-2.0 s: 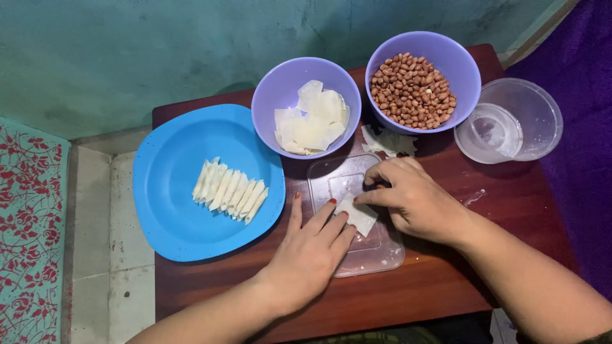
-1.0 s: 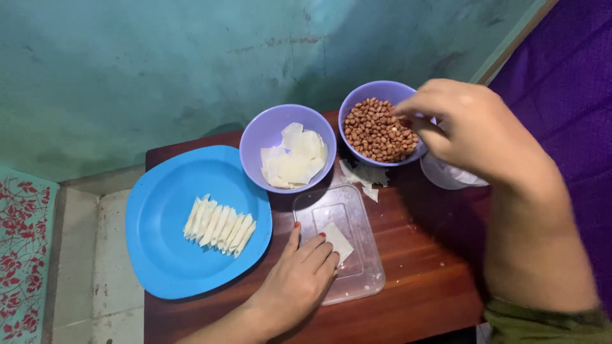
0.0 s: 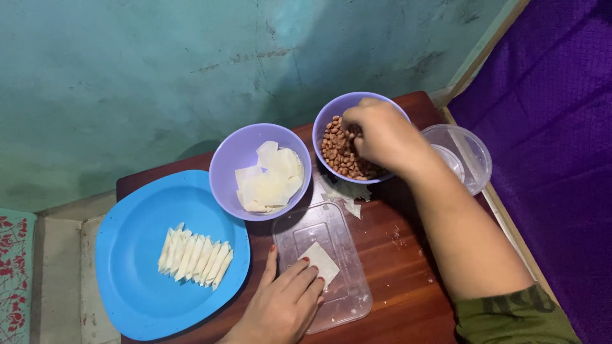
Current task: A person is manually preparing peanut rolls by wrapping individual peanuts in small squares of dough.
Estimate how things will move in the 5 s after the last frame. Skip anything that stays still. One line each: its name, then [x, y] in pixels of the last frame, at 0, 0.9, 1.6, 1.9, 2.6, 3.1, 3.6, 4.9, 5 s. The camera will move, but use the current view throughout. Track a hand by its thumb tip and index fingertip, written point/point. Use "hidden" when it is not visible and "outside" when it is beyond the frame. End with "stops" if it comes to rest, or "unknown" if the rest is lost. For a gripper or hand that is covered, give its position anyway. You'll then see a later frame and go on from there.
small white dough square: [319, 264] [322, 263] [316, 265] [316, 269] [314, 271] [312, 271] [311, 274] stops
left hand: [323, 299]/[322, 280] [324, 300]/[324, 280] [322, 299]/[321, 279] [322, 301]/[320, 282] [319, 303]/[318, 293] [316, 299]/[315, 295] [315, 296]/[314, 290] stops
right hand: [364, 140]/[349, 127] [399, 134]/[360, 123] [363, 161]/[358, 157] [376, 177]/[370, 167] [337, 282]/[335, 278] [330, 288]/[326, 282] [331, 296]/[327, 285] stops

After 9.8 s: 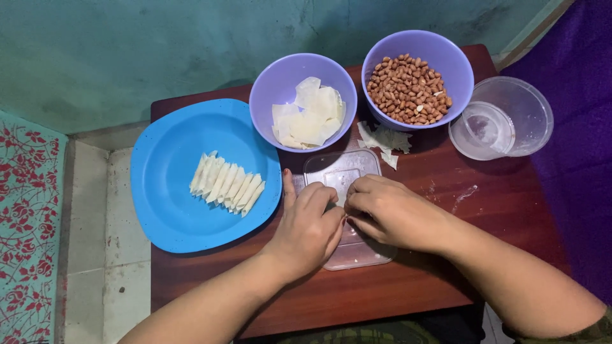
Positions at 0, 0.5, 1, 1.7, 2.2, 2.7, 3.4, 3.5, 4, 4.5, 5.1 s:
right hand: [356, 220]/[357, 214] [358, 220]/[355, 207] [355, 210]/[355, 207] [362, 217]/[356, 199] [360, 217]/[359, 206] [361, 216]/[366, 217] [360, 214]/[358, 210] stops

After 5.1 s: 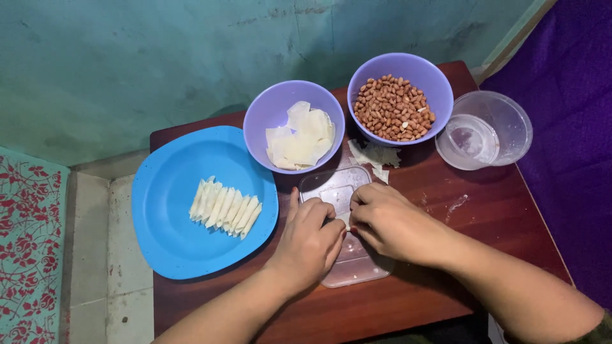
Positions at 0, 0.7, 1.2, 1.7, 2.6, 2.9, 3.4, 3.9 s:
left hand: [341, 233]/[341, 228] [344, 246]/[347, 241] [337, 243]/[339, 240] [341, 241]/[345, 237] [343, 240]/[347, 232] [343, 250]/[353, 237] [339, 245]/[352, 233] [337, 246]/[347, 242]
right hand: [359, 229]/[358, 224] [366, 215]/[344, 206] [358, 229]/[351, 225] [355, 232]/[349, 226] [356, 235]/[350, 232] [359, 234]/[350, 229] [366, 231]/[351, 225] [361, 238]/[351, 234]

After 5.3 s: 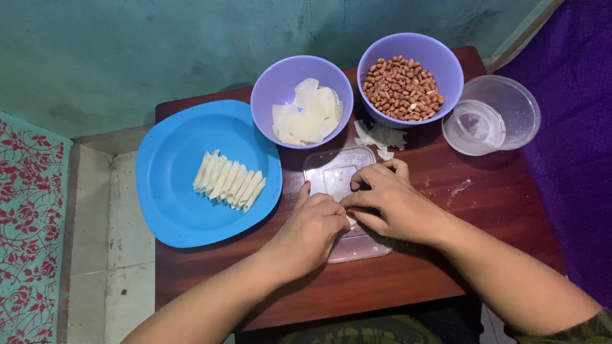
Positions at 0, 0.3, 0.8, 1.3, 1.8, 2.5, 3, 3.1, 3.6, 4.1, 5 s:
small white dough square: [347, 214] [343, 210] [345, 214] [342, 208] [344, 207] [341, 206] [339, 204] [338, 205] [343, 212] [344, 213] [340, 206]
left hand: [341, 226]/[346, 232] [341, 223]/[353, 222] [340, 221]/[349, 212] [344, 219]/[343, 218] [340, 224]/[340, 219] [342, 215]/[338, 216] [337, 221]/[333, 221] [336, 220]/[332, 220] [340, 220]/[337, 213] [340, 223]/[339, 218] [341, 223]/[338, 223]
right hand: [354, 215]/[348, 206] [356, 213]/[348, 205] [355, 215]/[349, 204] [354, 214]/[352, 203] [357, 212]/[349, 204] [350, 225]/[353, 220] [349, 220]/[349, 217] [350, 219]/[351, 218] [357, 215]/[349, 212] [360, 216]/[348, 215] [353, 221]/[350, 218]

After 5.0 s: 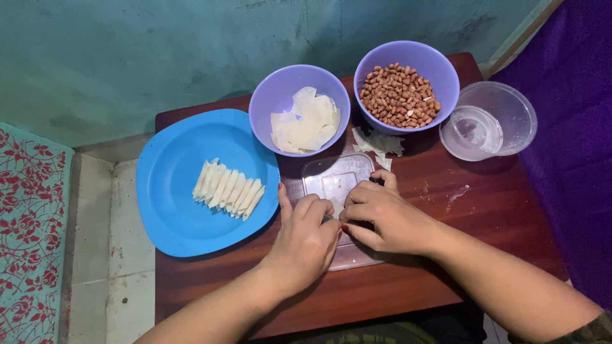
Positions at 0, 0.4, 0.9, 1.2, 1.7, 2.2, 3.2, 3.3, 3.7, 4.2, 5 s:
small white dough square: [338, 213] [339, 214] [336, 212] [338, 216] [337, 212] [338, 210] [343, 210] [349, 213] [350, 220] stops
left hand: [338, 230]/[335, 230] [335, 228]/[335, 223] [338, 221]/[334, 220] [337, 217]/[332, 218] [337, 216]/[333, 218] [339, 215]/[333, 214] [343, 214]/[339, 214] [342, 214]/[337, 215] [342, 228]/[343, 222] [338, 232]/[344, 220] [336, 235]/[343, 219]
right hand: [351, 228]/[348, 225] [359, 223]/[348, 219] [347, 225]/[353, 221] [348, 219]/[351, 216] [345, 221]/[351, 218] [346, 221]/[355, 218] [354, 220]/[354, 215] [366, 200]/[360, 194] [504, 113]/[492, 131] [418, 178]/[408, 177] [375, 227]/[362, 222]

